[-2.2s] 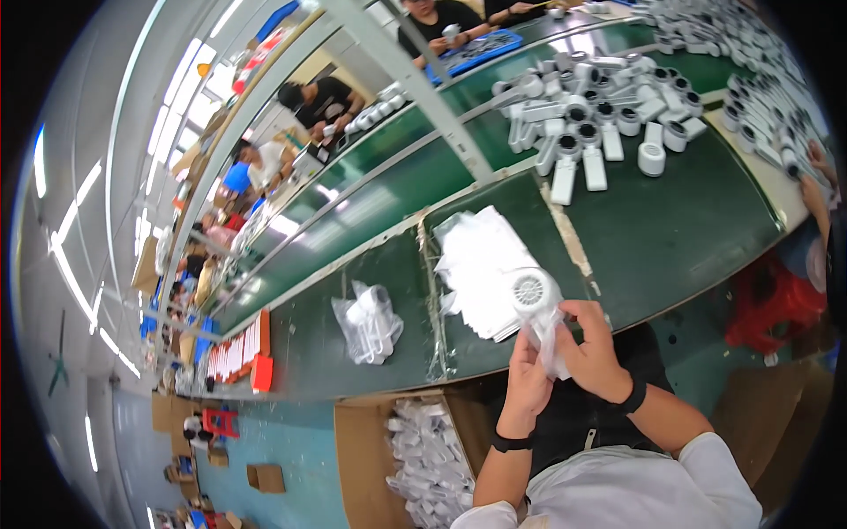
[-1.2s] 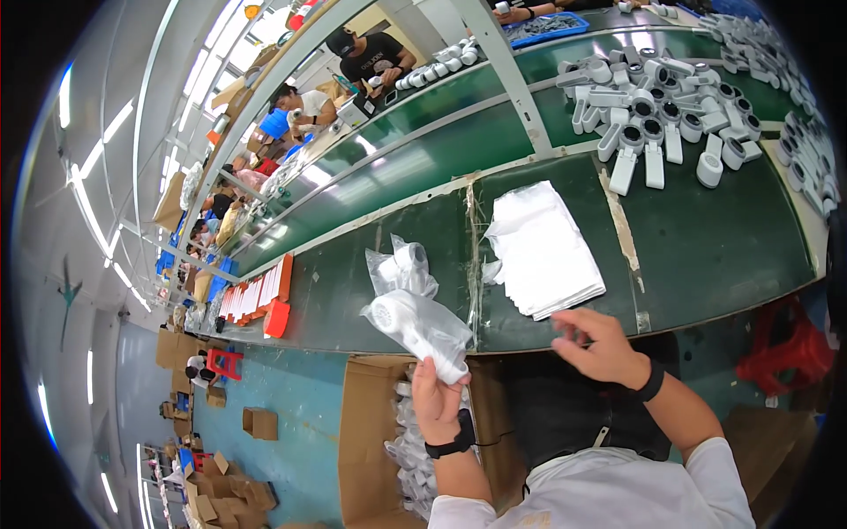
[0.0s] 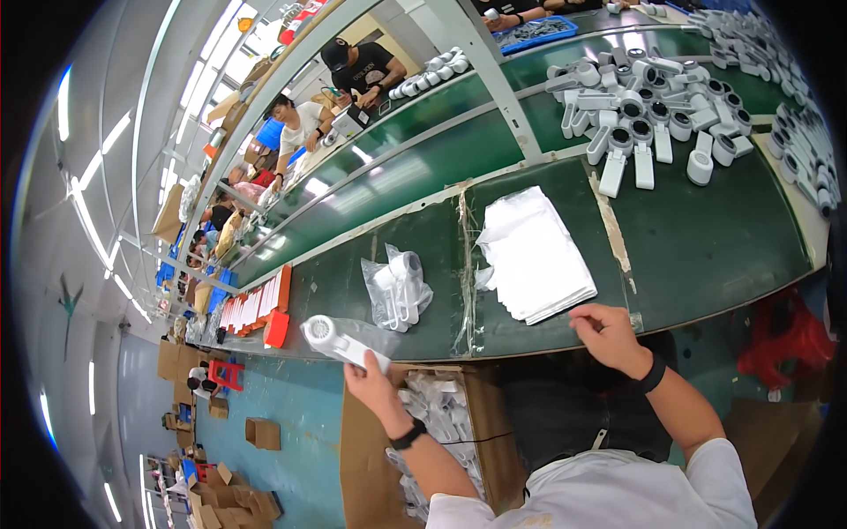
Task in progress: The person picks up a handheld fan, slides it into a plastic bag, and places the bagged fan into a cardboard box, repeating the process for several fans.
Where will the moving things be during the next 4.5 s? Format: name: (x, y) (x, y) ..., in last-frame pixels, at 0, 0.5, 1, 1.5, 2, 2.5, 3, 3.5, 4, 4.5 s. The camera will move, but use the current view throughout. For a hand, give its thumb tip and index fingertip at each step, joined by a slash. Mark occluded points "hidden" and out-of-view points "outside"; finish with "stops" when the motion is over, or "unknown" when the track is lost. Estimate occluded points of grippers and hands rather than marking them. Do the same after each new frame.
white handheld fan in a clear bag: (341, 344) (379, 298) stops
white handheld fan: (643, 156) (643, 156) (643, 156) (644, 151) (683, 225) (639, 283) (633, 291) (637, 294) (624, 285) (641, 282)
clear plastic bag: hidden hidden hidden hidden hidden hidden (536, 256) (534, 262) (550, 281) (564, 308)
left hand: (369, 351)/(357, 346) (372, 317)/(357, 321) (477, 310)/(478, 307) (483, 309)/(486, 311) (528, 293)/(523, 285) (537, 278)/(536, 268) (547, 286)/(539, 275) (518, 265)/(516, 263) (571, 309)/(572, 305) (545, 299)/(548, 303)
right hand: (579, 321)/(572, 316) (585, 317)/(582, 311) (629, 244)/(629, 238) (636, 182)/(650, 157) (674, 277)/(661, 229) (621, 323)/(615, 300) (616, 330)/(609, 306) (617, 333)/(612, 309) (592, 322)/(597, 301) (611, 325)/(614, 296)

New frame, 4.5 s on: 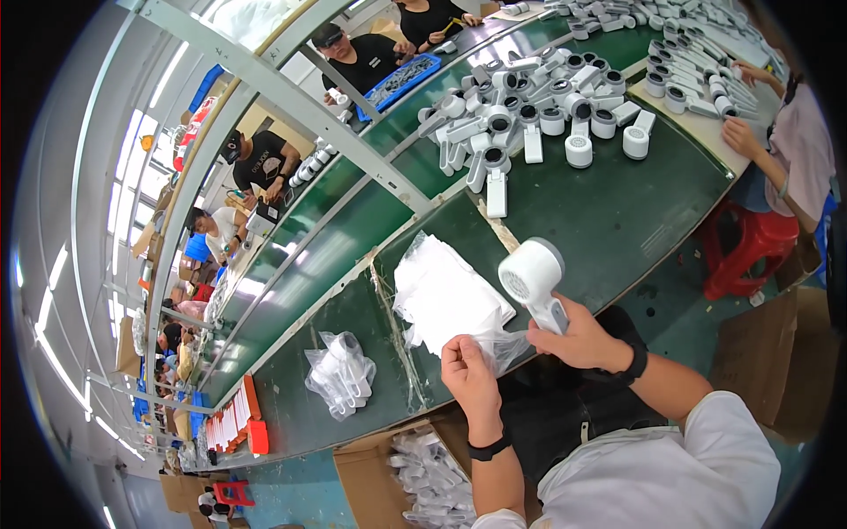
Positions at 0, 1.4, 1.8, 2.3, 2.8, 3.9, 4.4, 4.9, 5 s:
white handheld fan: (540, 291) (529, 366) (519, 346) (519, 312) (464, 341) (327, 385) stops
clear plastic bag: (486, 339) (481, 338) (483, 331) (517, 312) (470, 336) (327, 385) stops
white handheld fan: (638, 136) (638, 136) (638, 136) (638, 136) (638, 136) (638, 136) (638, 136) (638, 136) (599, 138)
left hand: (464, 337)/(470, 339) (473, 348)/(477, 349) (485, 346)/(483, 348) (510, 357)/(501, 347) (490, 366)/(485, 339) (329, 406)/(317, 414) (406, 367)/(409, 367) stops
right hand: (535, 336)/(529, 309) (551, 373)/(510, 334) (529, 363)/(518, 329) (523, 330)/(523, 310) (530, 326)/(526, 318) (524, 329)/(526, 326) (647, 154)/(647, 137) (628, 140)/(619, 127) (621, 142)/(613, 129)

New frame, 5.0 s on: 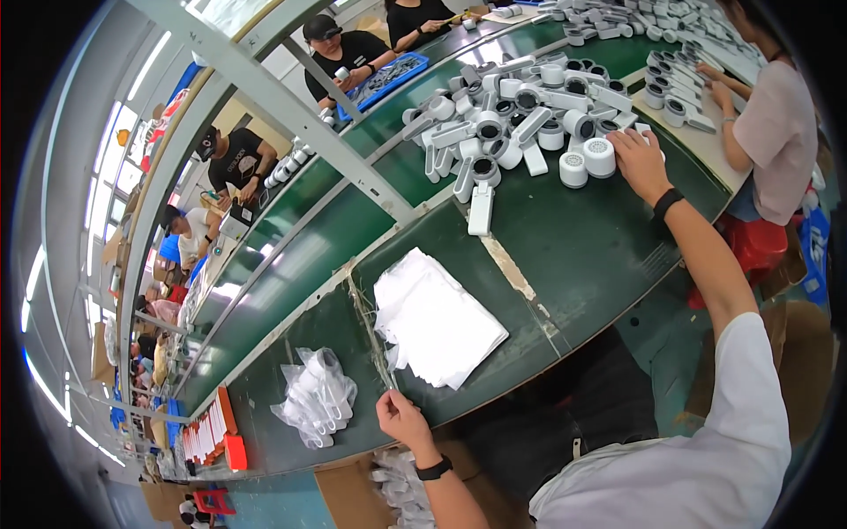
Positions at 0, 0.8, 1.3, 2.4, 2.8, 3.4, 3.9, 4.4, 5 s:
white handheld fan: (605, 152) (555, 329) (550, 339) (529, 373) (514, 373) (517, 340) (541, 388) (522, 367) (510, 330)
clear plastic bag: hidden (435, 314) (435, 314) (433, 323) (448, 335) (455, 345) (479, 355) (481, 357) (506, 327)
left hand: (392, 390)/(395, 390) (465, 349)/(456, 343) (453, 348)/(449, 342) (437, 359)/(437, 355) (474, 367)/(474, 359) (472, 373)/(476, 367) (455, 365)/(460, 363) (488, 369)/(486, 368) (493, 376)/(476, 351)
right hand: (620, 154)/(612, 140) (555, 351)/(548, 328) (549, 365)/(543, 340) (536, 403)/(524, 367) (514, 408)/(501, 356) (508, 370)/(506, 342) (557, 402)/(535, 344) (525, 386)/(512, 360) (511, 346)/(503, 320)

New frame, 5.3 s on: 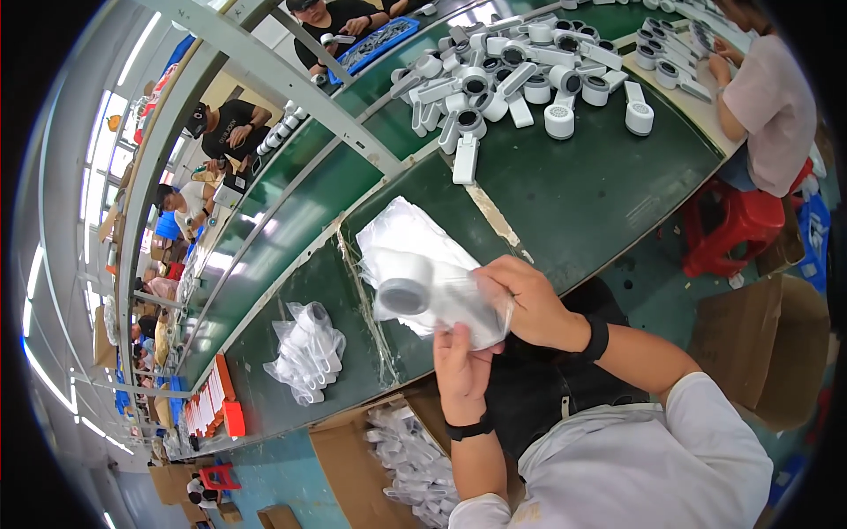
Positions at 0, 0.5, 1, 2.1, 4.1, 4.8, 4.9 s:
white handheld fan: (434, 296) (291, 398) (288, 390) (283, 381) hidden hidden hidden
clear plastic bag: (442, 296) (294, 397) (288, 390) (283, 381) hidden hidden hidden
bunch of bagged white fans: (306, 352) (306, 352) (306, 352) (299, 354) (306, 386) (410, 463) (415, 472)
left hand: (457, 323)/(457, 298) (309, 410)/(306, 408) (295, 400)/(287, 407) (329, 354)/(301, 370) (332, 395)/(310, 406) (429, 462)/(418, 482) (440, 466)/(430, 484)
right hand: (484, 296)/(476, 272) (500, 306)/(497, 300) (503, 298)/(504, 293) (506, 299)/(506, 297) (509, 297)/(510, 296) (514, 291)/(516, 289) (513, 291)/(515, 289)

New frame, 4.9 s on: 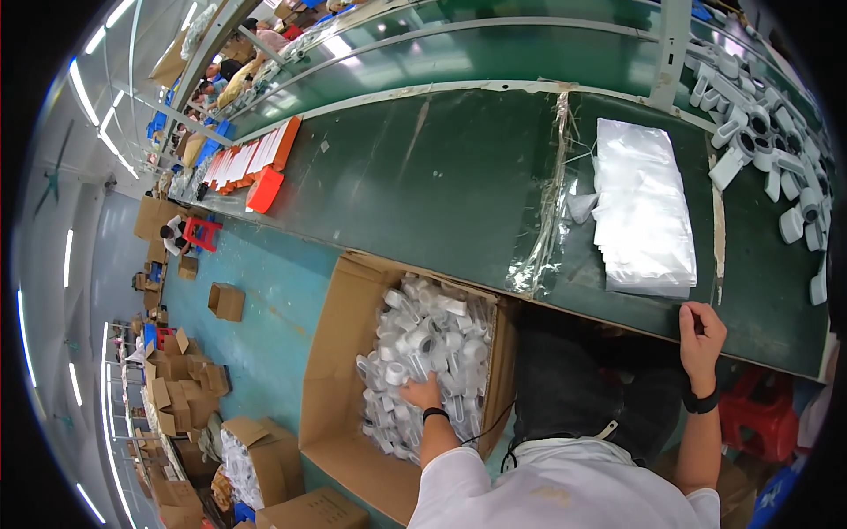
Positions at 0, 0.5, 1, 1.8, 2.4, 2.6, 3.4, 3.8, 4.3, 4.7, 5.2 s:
bunch of bagged white fans: (408, 357) (433, 340) hidden hidden hidden hidden hidden hidden hidden hidden hidden
white handheld fan: (819, 283) (819, 283) (819, 283) (819, 283) (792, 286) (794, 276) (727, 282) (722, 265) (725, 267) (746, 286) (738, 277)
clear plastic bag: hidden hidden hidden hidden (653, 211) (650, 215) (657, 223) (658, 217) (661, 219) (668, 256) (666, 252)
left hand: (435, 369)/(409, 377) (401, 345)/(391, 345) (627, 272)/(631, 255) (631, 290)/(635, 273) (638, 269)/(641, 260) (640, 254)/(641, 246) (655, 255)/(650, 246) (660, 262)/(659, 259) (671, 265)/(668, 261) (663, 262)/(663, 255) (666, 256)/(667, 256)
right hand: (687, 308)/(688, 308) (689, 308)/(689, 309) (686, 320)/(686, 313) (825, 308)/(831, 282) (793, 297)/(799, 280) (786, 297)/(794, 282) (681, 310)/(682, 284) (677, 292)/(678, 268) (685, 289)/(683, 268) (704, 295)/(701, 275) (694, 296)/(702, 272)

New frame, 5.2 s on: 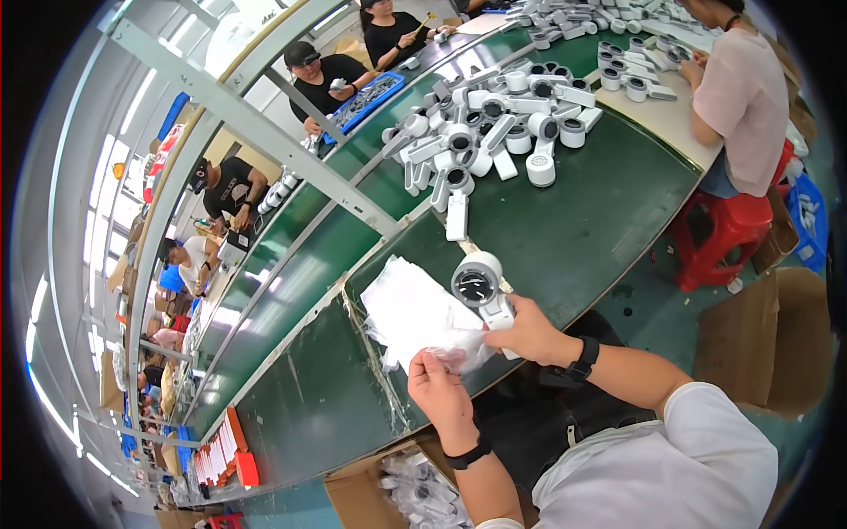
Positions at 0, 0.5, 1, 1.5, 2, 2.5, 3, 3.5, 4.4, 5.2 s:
white handheld fan: (488, 299) (523, 366) (494, 355) (478, 345) (481, 345) (481, 349) (470, 343) (440, 376) (339, 408) (338, 402)
clear plastic bag: (443, 339) (459, 349) (455, 344) (440, 348) (448, 345) (454, 348) (466, 341) (437, 373) (339, 408) (338, 402)
white handheld fan: (578, 127) (578, 127) (578, 127) (578, 127) (578, 127) (578, 127) (578, 127) (578, 127) (578, 129) (565, 187)
left hand: (431, 351)/(438, 346) (440, 343)/(447, 339) (467, 354)/(466, 351) (481, 359)/(477, 355) (477, 364)/(475, 363) (479, 365)/(480, 362) (475, 381)/(472, 373) (434, 385)/(443, 359) (337, 417)/(314, 426) (451, 351)/(447, 347)
right hand: (485, 339)/(482, 315) (547, 380)/(517, 331) (504, 372)/(489, 340) (487, 368)/(488, 313) (488, 354)/(478, 324) (488, 362)/(474, 318) (475, 345)/(470, 326) (470, 362)/(463, 354) (594, 139)/(584, 116) (583, 203)/(577, 181)

